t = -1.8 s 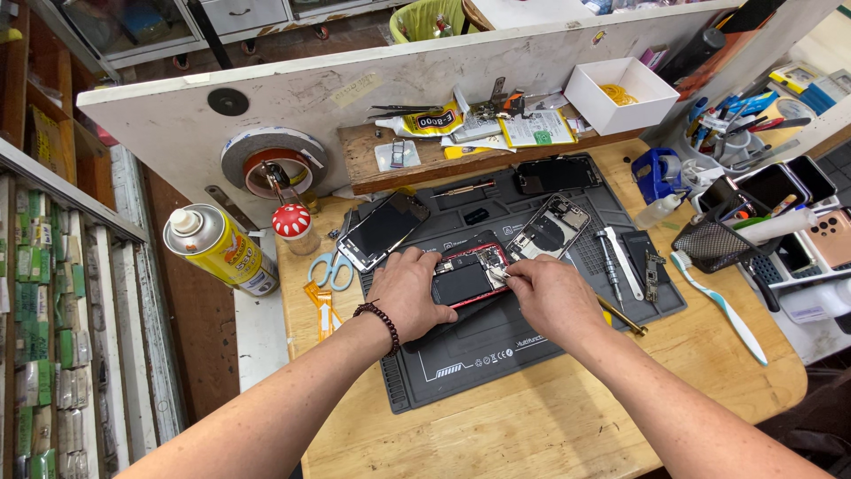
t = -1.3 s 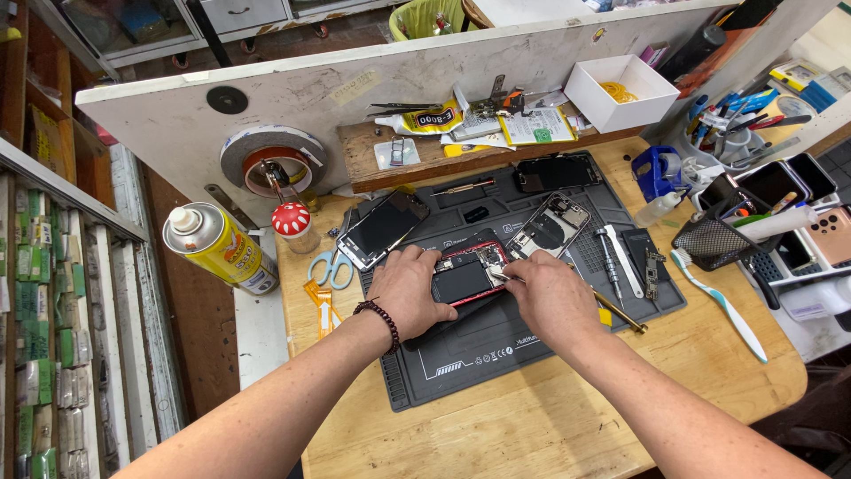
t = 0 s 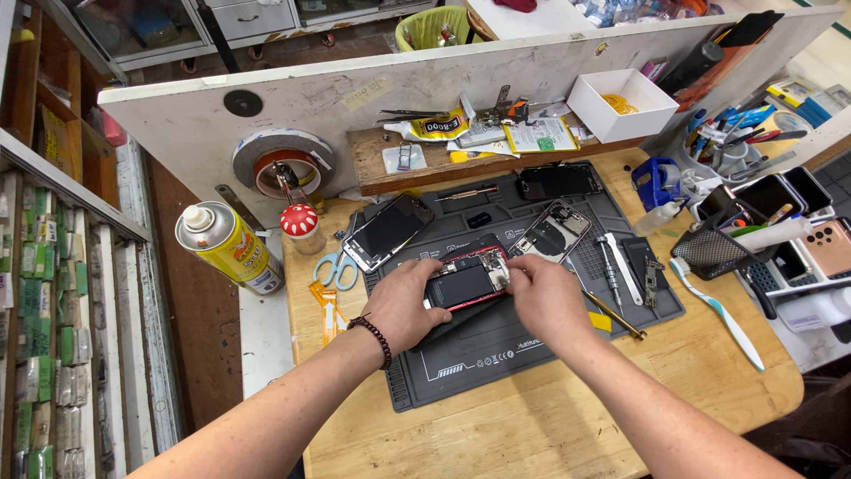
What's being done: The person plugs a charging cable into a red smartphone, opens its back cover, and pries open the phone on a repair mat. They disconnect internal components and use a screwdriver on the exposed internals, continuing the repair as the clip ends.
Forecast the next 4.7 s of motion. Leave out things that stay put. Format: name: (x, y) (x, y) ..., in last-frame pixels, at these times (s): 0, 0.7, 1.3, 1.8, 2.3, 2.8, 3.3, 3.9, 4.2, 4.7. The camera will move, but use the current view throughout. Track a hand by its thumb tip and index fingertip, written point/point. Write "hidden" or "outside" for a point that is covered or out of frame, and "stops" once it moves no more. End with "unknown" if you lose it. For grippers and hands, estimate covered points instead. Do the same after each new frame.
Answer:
small metal tweezers: (504, 263) (503, 269) (504, 268) (504, 267) (500, 269) (501, 274) (500, 272) (505, 282) (507, 257) (505, 267)
left hand: (448, 319)/(439, 265) (447, 323)/(447, 266) (446, 323)/(446, 262) (448, 323)/(439, 261) (446, 323)/(438, 259) (481, 263)/(471, 257) (477, 267)/(468, 254) (479, 324)/(456, 275) (474, 320)/(456, 261) (476, 320)/(456, 257)
right hand: (511, 269)/(508, 264) (514, 279)/(510, 275) (512, 279)/(507, 276) (512, 276)/(506, 273) (511, 279)/(507, 274) (511, 281)/(509, 280) (511, 278)/(510, 279) (513, 287)/(518, 300) (514, 270)/(519, 263) (515, 276)/(517, 270)

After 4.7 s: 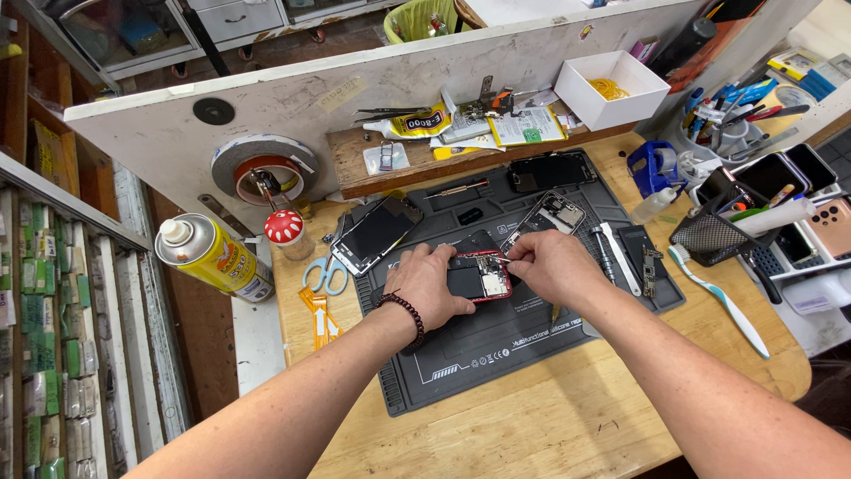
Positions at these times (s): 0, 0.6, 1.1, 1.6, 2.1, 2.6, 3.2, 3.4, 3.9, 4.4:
small metal tweezers: (501, 259) (500, 259) (501, 254) (497, 230) (490, 232) (488, 232) (488, 234) (497, 237) (490, 270) (492, 272)
left hand: (473, 315)/(450, 251) (472, 315)/(450, 252) (471, 313)/(461, 256) (471, 315)/(461, 255) (470, 312)/(486, 262) (466, 315)/(482, 271) (464, 314)/(481, 268) stops
right hand: (512, 268)/(514, 261) (508, 267)/(512, 260) (510, 263)/(514, 258) (489, 253)/(493, 247) (484, 253)/(489, 254) (483, 251)/(488, 253) (481, 251)/(483, 254) (500, 241)/(503, 251) (498, 280)/(499, 279) (502, 284)/(502, 279)

